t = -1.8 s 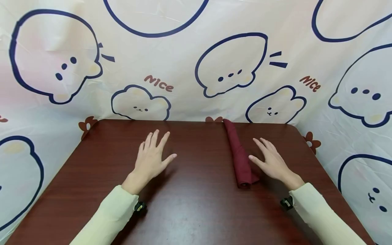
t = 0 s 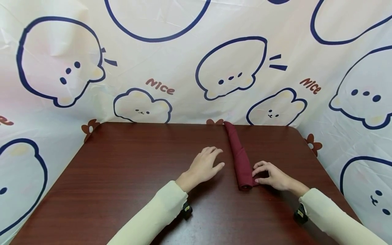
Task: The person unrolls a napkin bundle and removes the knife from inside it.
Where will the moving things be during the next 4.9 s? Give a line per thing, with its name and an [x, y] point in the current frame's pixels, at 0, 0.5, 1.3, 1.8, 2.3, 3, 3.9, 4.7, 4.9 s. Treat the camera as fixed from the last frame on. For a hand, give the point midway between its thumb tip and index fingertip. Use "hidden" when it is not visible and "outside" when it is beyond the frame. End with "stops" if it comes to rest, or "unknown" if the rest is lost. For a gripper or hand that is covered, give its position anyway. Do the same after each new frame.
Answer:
dark red cloth napkin: [240, 158] [240, 158] [239, 154] [235, 155] [228, 157] [225, 154] [215, 152] [215, 159] [214, 157]
left hand: [219, 157] [230, 162] [252, 176] [241, 177] [228, 175] [232, 179] [224, 173] [215, 178] [214, 178]

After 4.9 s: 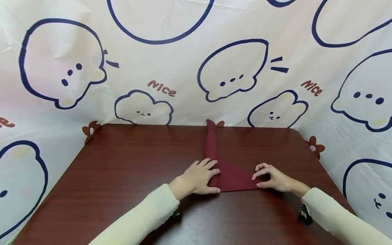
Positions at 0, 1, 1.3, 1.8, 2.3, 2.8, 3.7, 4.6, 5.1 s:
dark red cloth napkin: [216, 159] [217, 168] [214, 169] [207, 167] [207, 167] [206, 167] [205, 166] [198, 165] [198, 165]
left hand: [216, 180] [212, 170] [204, 170] [189, 170] [189, 169] [190, 165] [193, 172] [176, 169] [188, 168]

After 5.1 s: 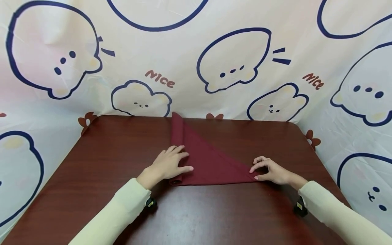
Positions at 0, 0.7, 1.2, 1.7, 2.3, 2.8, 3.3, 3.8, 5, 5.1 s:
dark red cloth napkin: [197, 159] [191, 158] [191, 158] [188, 158] [186, 158] [185, 158] [185, 158] [184, 158] stops
left hand: [186, 161] [168, 162] [175, 165] [165, 167] [158, 167] [155, 166] [163, 163] [156, 166] [148, 168] [145, 168]

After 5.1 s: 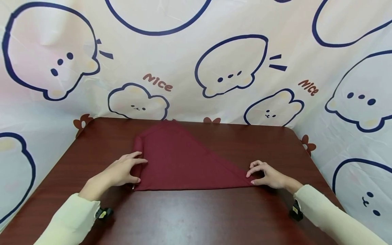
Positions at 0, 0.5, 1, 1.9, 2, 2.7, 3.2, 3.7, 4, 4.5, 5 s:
bronze table knife: hidden [132, 165] [132, 165] [125, 164] [125, 165] [123, 164] [116, 165] [116, 165] [116, 165] [116, 165] [113, 166]
left hand: [141, 171] [135, 169] [139, 169] [131, 170] [131, 171] [123, 170] [113, 171] [118, 172] [119, 173] [120, 171] [110, 171]

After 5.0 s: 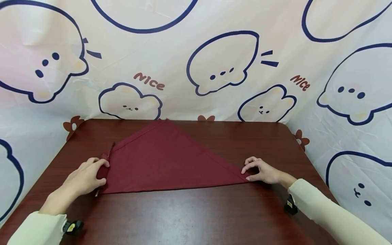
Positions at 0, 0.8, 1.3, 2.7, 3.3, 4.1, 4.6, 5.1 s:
bronze table knife: [105, 168] [102, 167] [99, 167] [92, 169] [91, 169] [86, 170] [85, 169] [76, 170]
left hand: [103, 173] [107, 176] [96, 175] [92, 176] [87, 175] [74, 176] [79, 176] [68, 173]

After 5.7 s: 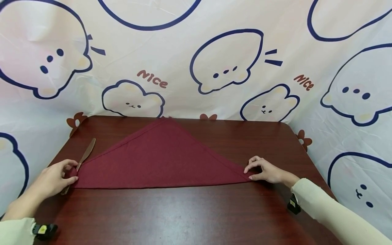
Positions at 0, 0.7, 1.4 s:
left hand: [72, 171] [67, 171] [64, 171]

